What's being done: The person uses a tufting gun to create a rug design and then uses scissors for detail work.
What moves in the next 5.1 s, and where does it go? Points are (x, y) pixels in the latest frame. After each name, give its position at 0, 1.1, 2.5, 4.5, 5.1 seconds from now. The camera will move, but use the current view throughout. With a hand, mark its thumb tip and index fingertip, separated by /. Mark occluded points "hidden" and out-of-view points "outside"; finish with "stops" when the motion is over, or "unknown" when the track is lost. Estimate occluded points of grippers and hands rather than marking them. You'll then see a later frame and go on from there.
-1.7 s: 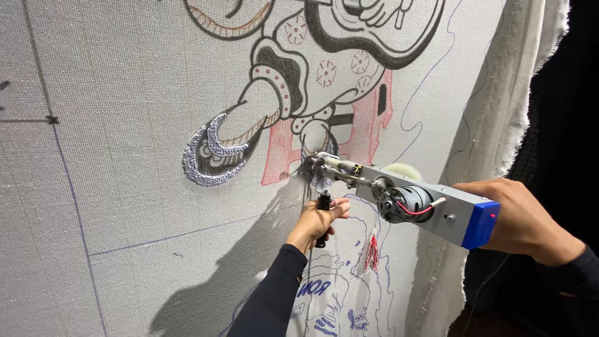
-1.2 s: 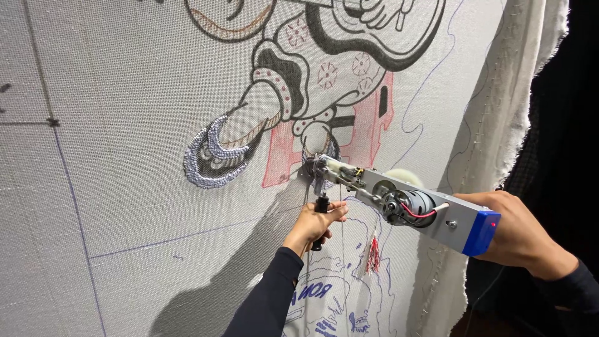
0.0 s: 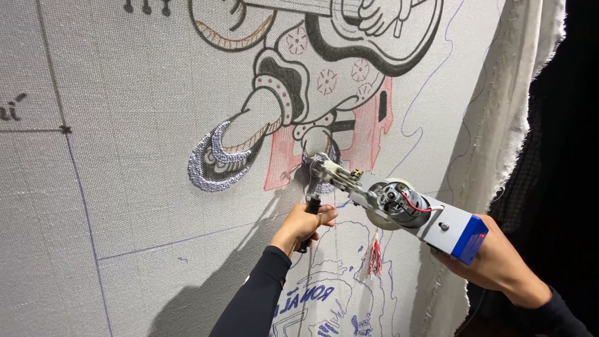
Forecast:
silver and blue tufting gun: (398, 206) (395, 205) (406, 208) (464, 285) (461, 287)
left hand: (336, 212)/(333, 211) (327, 208)/(328, 208) (329, 206)/(330, 202) (394, 265)/(390, 271) (396, 265)/(391, 271)
right hand: (433, 252)/(428, 232) (422, 252)/(424, 220) (418, 256)/(411, 249) unknown

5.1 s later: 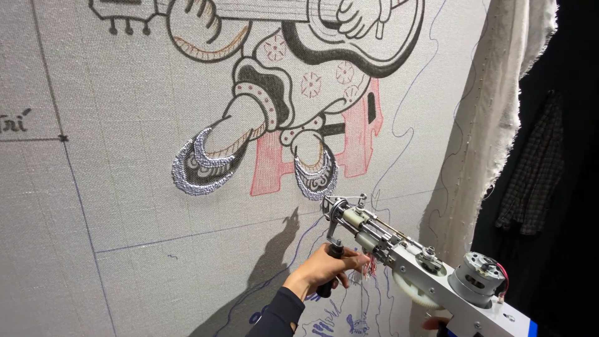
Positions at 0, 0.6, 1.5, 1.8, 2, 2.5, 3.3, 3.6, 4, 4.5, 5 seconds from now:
silver and blue tufting gun: (436, 283) (443, 251) (441, 244) (445, 243) (442, 241) (412, 231) (412, 217) (417, 212) (436, 219) (474, 248) (463, 236)
left hand: (365, 258)/(363, 264) (366, 244)/(364, 248) (361, 243)/(360, 246) (365, 241)/(360, 244) (363, 240)/(357, 242) (346, 215)/(341, 222) (345, 199)/(342, 210) (347, 194)/(345, 203) (361, 209)/(362, 197) (386, 224)/(389, 221) (378, 221)/(385, 224)
right hand: (497, 325)/(478, 304) (461, 307)/(446, 291) (484, 284)/(437, 285) (456, 303)/(442, 288) (452, 301)/(440, 287) (399, 274)/(395, 274) (395, 262)/(396, 266) (400, 258)/(401, 262) (433, 269)/(429, 260) (541, 284)/(476, 285) (476, 302)/(462, 284)

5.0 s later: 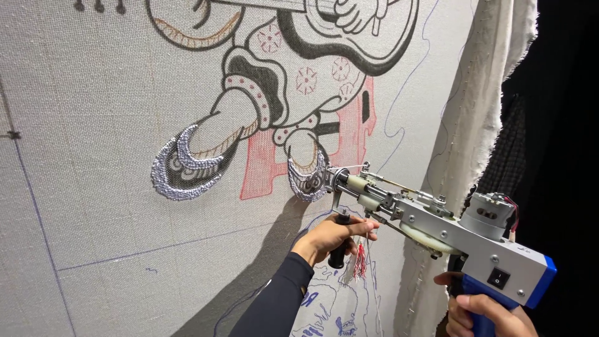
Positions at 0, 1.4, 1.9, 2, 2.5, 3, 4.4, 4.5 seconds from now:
silver and blue tufting gun: (449, 236) (432, 215) (489, 256) (480, 253) (397, 225) (337, 238) (381, 240) (388, 240)
pale lavender yarn strand: (367, 257) (368, 236) (396, 274) (402, 282) (377, 321) (436, 245) hidden hidden
left hand: (369, 224)/(375, 227) (362, 212)/(363, 213) (401, 246)/(404, 251) (396, 250)/(401, 255) (337, 236)/(341, 237) (293, 256)/(295, 259) (322, 258)/(326, 263) (328, 256)/(332, 259)
right hand: (463, 299)/(447, 282) (439, 274)/(423, 264) (523, 325)/(498, 308) (549, 325)/(487, 302) outside (453, 200)/(439, 194) (424, 273)/(405, 283) (428, 272)/(412, 283)

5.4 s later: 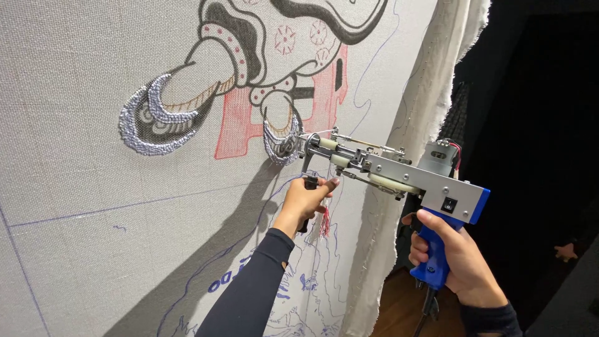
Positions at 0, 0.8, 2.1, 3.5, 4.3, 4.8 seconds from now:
silver and blue tufting gun: (401, 175) (355, 160) (410, 184) (409, 208) (399, 209) (394, 206)
left hand: (337, 181)/(327, 190) (292, 164)/(289, 172) (323, 176)/(332, 174) (279, 130)/(274, 125) (269, 132)/(269, 128) (280, 169)/(273, 177)
right hand: (423, 213)/(409, 223) (361, 197)/(349, 211) (414, 228)/(414, 218) (413, 249)/(402, 241) (403, 252)/(389, 247) (399, 248)/(383, 246)

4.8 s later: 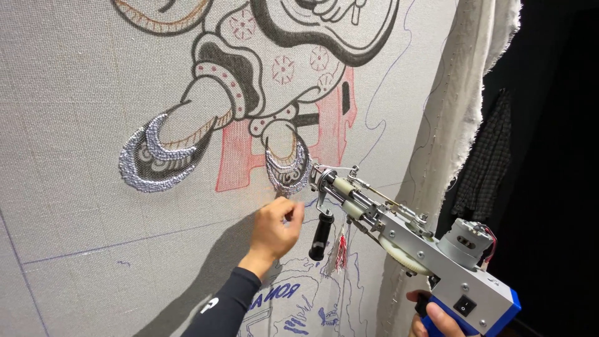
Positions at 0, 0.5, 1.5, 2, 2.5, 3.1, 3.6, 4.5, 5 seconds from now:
silver and blue tufting gun: (423, 253) (413, 251) (409, 236) (390, 224) (369, 222) (365, 209) (358, 208) (355, 208) (350, 207)
left hand: (303, 208)/(295, 215) (339, 235)/(336, 235) (334, 228)/(332, 235) (325, 219)/(326, 223) (316, 212)/(310, 211) (311, 207)/(304, 207) (304, 207)/(300, 206) (298, 206)/(293, 205) (290, 204)/(288, 205)
right hand: (431, 302)/(413, 297) (421, 298)/(410, 299) (425, 285)/(434, 273) (416, 276)/(415, 246) (421, 250)/(399, 209) (408, 239)/(396, 204) (391, 241)/(379, 212) (371, 251)/(370, 236) (367, 252)/(366, 230)

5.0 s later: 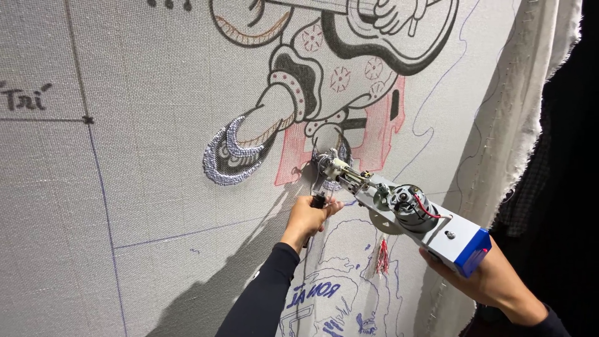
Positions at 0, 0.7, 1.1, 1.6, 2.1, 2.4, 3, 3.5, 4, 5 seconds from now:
silver and blue tufting gun: (404, 212) (407, 212) (407, 215) (409, 220) (434, 230) (477, 259) (469, 270) (467, 269) (464, 264) (481, 255)
left hand: (337, 205)/(334, 206) (330, 204)/(331, 205) (330, 202)/(328, 207) (337, 204)/(326, 210) (352, 208)/(350, 204) (387, 234)/(394, 233) (381, 243)/(390, 247) (357, 199)/(341, 193) (341, 172)/(338, 170) (385, 239)/(388, 243)
right hand: (426, 259)/(425, 236) (421, 260)/(423, 239) (413, 262)/(418, 247) (405, 269)/(408, 271) (428, 271)/(428, 259) (497, 310)/(489, 290) (466, 323)/(454, 308) (464, 319)/(448, 306) (465, 323)/(449, 308) (489, 316)/(470, 300)

